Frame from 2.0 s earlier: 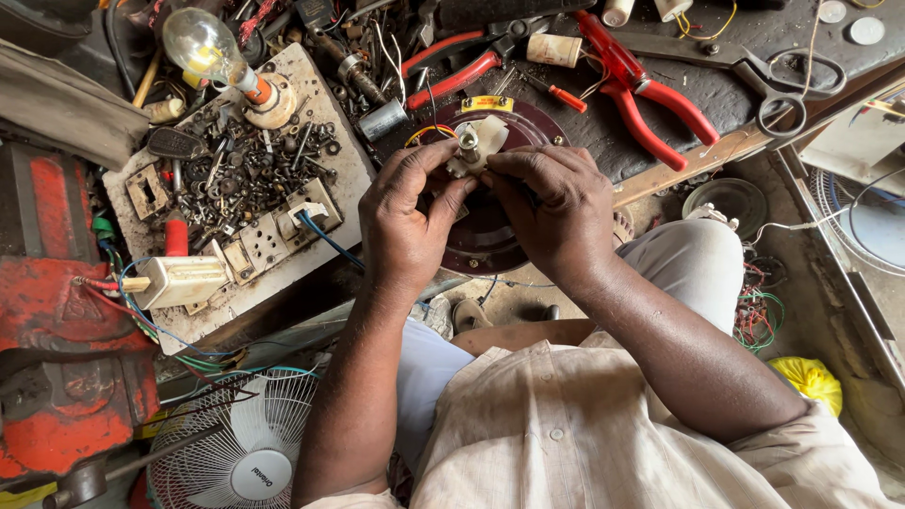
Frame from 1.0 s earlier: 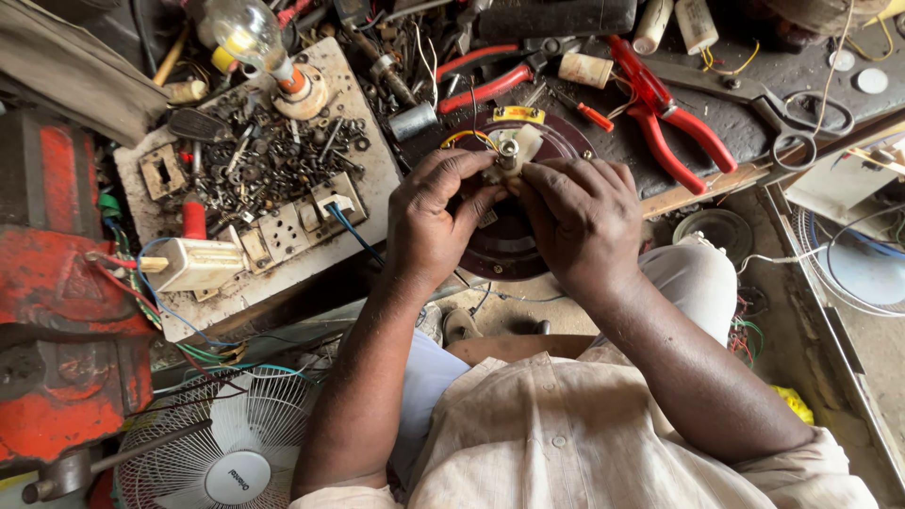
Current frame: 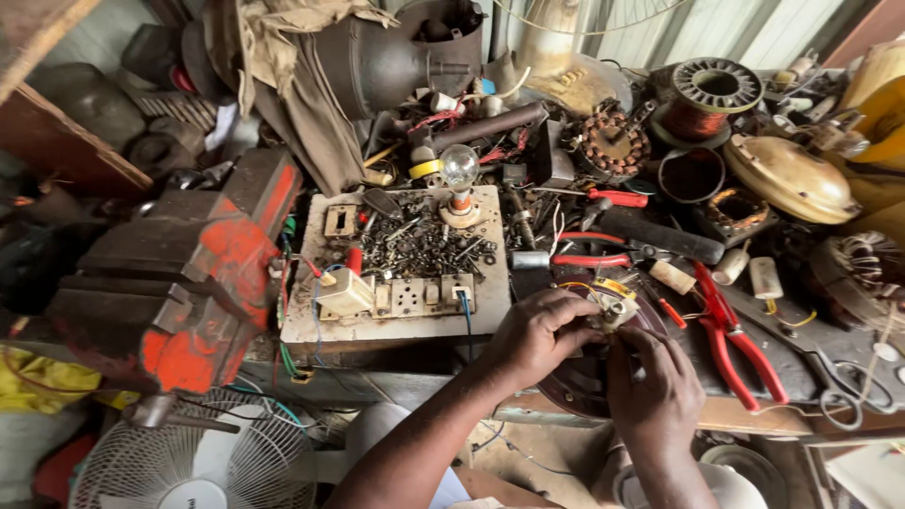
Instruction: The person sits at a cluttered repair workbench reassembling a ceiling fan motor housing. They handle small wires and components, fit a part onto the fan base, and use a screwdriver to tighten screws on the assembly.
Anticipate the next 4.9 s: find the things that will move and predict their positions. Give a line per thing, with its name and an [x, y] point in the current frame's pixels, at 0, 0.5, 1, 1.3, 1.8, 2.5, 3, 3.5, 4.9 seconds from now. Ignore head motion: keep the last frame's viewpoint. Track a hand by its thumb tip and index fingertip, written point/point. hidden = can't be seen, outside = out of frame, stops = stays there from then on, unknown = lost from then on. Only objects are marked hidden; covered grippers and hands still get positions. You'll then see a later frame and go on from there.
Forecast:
left hand: [595, 333]/[594, 310] [600, 334]/[597, 309] [601, 334]/[599, 310] [603, 335]/[601, 309] [602, 337]/[602, 312] [630, 348]/[623, 294] [629, 344]/[619, 303] [624, 343]/[618, 302] [622, 341]/[620, 302]
right hand: [617, 342]/[626, 332] [618, 341]/[624, 331] [621, 337]/[628, 334] [619, 347]/[630, 336] [644, 336]/[648, 340] [783, 399]/[798, 377] [713, 482]/[725, 466] [708, 472]/[714, 460] [726, 477]/[733, 445]

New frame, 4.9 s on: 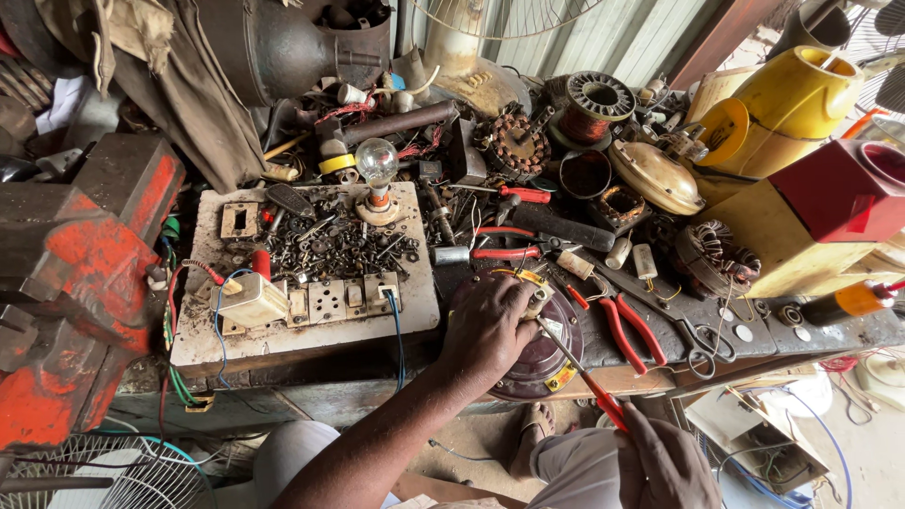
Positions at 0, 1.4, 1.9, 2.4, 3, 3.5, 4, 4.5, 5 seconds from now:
red-handled long screwdriver: [594, 387] [611, 394] [611, 390] [615, 423] [578, 384] [560, 380] [561, 386] [568, 395] [569, 399]
off-white plastic fan connector bracket: [536, 300] hidden [546, 308] [543, 315] [522, 301] [515, 296] [519, 300] stops
left hand: [535, 325]/[532, 290] [550, 308]/[552, 292] [541, 312]/[541, 290] [536, 330]/[540, 293] [524, 326]/[518, 292] [514, 317]/[511, 286] [518, 321]/[514, 292] stops
right hand: [623, 433]/[627, 404] [621, 436]/[633, 421] [621, 428]/[640, 415] [642, 462]/[645, 447] [593, 421]/[607, 397] [571, 438]/[587, 400] [575, 439]/[594, 409] [580, 440]/[599, 418] [582, 440]/[600, 418]

